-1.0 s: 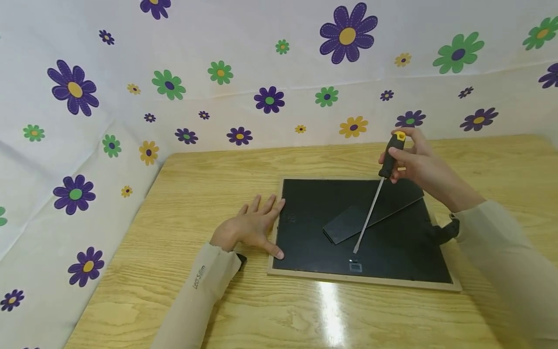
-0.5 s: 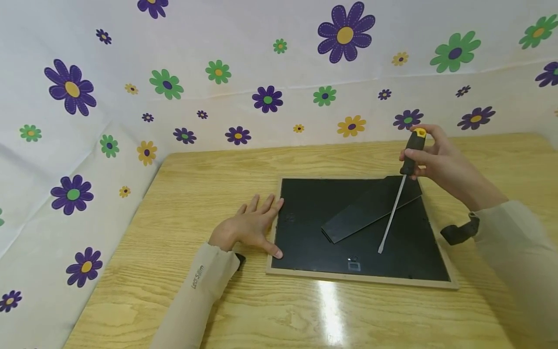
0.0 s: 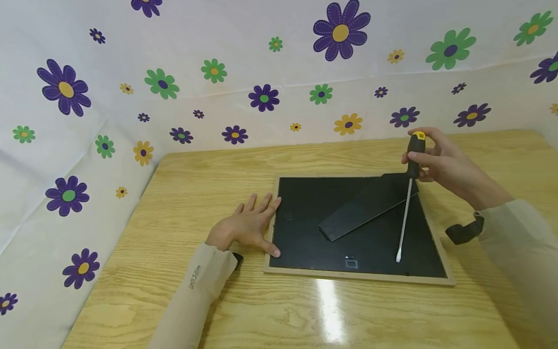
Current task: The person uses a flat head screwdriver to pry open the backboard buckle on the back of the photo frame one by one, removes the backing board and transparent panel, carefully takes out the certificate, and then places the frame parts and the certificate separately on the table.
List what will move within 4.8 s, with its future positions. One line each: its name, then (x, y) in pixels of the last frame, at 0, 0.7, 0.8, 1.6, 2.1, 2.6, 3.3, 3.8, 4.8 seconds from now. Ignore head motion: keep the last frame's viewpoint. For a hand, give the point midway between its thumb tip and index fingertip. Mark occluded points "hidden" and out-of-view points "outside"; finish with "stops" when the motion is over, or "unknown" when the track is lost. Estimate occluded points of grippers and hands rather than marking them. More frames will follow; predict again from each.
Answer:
wooden photo frame with black backing: (355, 226) (355, 226) (355, 226) (355, 226) (355, 226) (354, 227) (354, 211) (354, 211) hidden
right hand: (406, 145) (397, 150) (397, 150) (395, 151) (392, 151) (391, 152) (391, 139) stops

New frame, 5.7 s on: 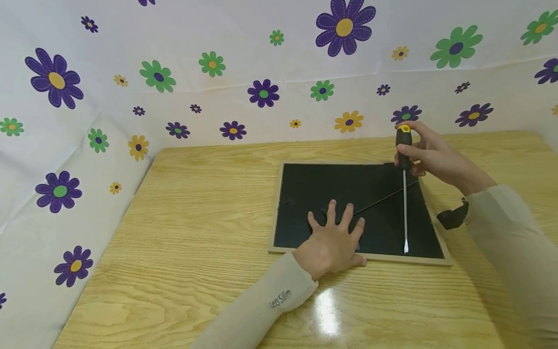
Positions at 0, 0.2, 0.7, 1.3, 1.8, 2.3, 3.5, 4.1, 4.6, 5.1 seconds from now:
black and yellow flathead screwdriver: (405, 174) (404, 175) (406, 175) (417, 175) (427, 180) (443, 193) (415, 175) (436, 193) (459, 220) (459, 233)
wooden photo frame with black backing: hidden (355, 210) (356, 209) hidden hidden (354, 209) hidden (372, 214) stops
right hand: (393, 137) (391, 138) (396, 137) (410, 136) (427, 136) (449, 155) (412, 135) (439, 149) (468, 194) (474, 212)

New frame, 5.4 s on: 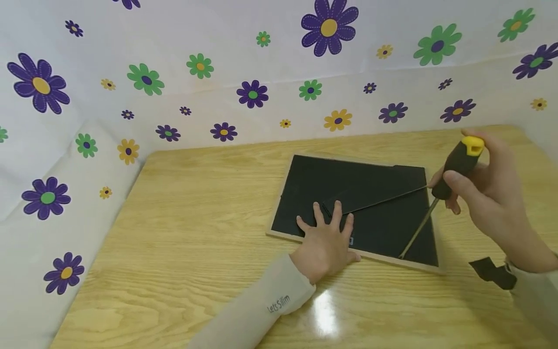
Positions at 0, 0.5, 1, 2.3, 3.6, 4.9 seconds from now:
black and yellow flathead screwdriver: (439, 197) (419, 179) (407, 182) (410, 160) (373, 197) (341, 217)
wooden photo frame with black backing: (357, 208) (351, 211) (350, 217) (350, 218) (350, 220) hidden
left hand: (356, 234) (353, 241) (354, 250) (343, 240) (286, 192) unknown
right hand: (447, 156) (416, 135) (398, 141) (432, 125) (387, 197) (341, 243)

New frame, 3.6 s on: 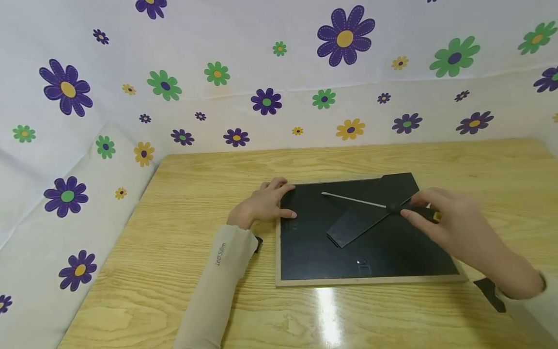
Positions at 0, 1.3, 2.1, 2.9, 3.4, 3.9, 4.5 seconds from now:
black and yellow flathead screwdriver: (387, 207) (354, 226) (348, 223) (341, 223) (341, 219) (342, 221) (343, 224)
right hand: (401, 207) (354, 253) (348, 250) (341, 245) (344, 243) (344, 245) (348, 251)

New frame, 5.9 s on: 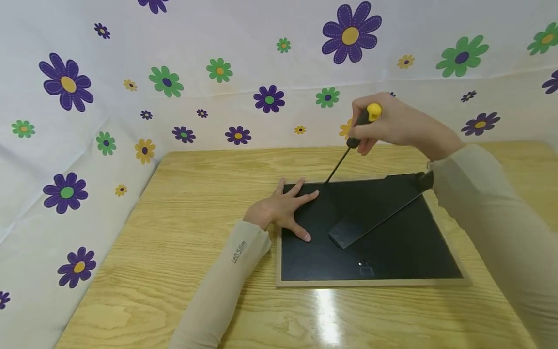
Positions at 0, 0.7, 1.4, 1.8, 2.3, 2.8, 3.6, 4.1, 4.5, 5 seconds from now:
black and yellow flathead screwdriver: (350, 148) (343, 203) (345, 206) (348, 168) (339, 133) (341, 127) (379, 139) (413, 157) (427, 173) (422, 200)
right hand: (350, 136) (344, 220) (345, 219) (349, 166) (335, 119) (338, 113) (383, 126) (423, 147) (444, 160) (437, 198)

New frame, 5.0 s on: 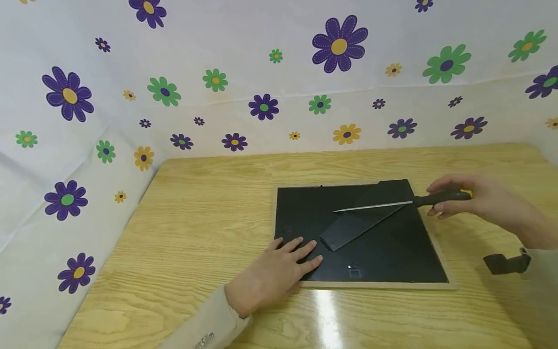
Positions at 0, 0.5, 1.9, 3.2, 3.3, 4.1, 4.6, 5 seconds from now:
black and yellow flathead screwdriver: (412, 202) (405, 206) (413, 236) (400, 201) (394, 198) (377, 196) (370, 197) (366, 195)
wooden photo frame with black backing: (355, 233) (348, 232) (355, 227) (353, 213) (353, 213) (352, 213) (352, 212) hidden
left hand: (312, 272) (285, 236) (291, 204) (321, 257) (322, 257) (338, 262) (345, 260) unknown
right hand: (426, 200) (421, 207) (429, 242) (416, 170) (409, 167) (372, 162) (365, 162) (359, 161)

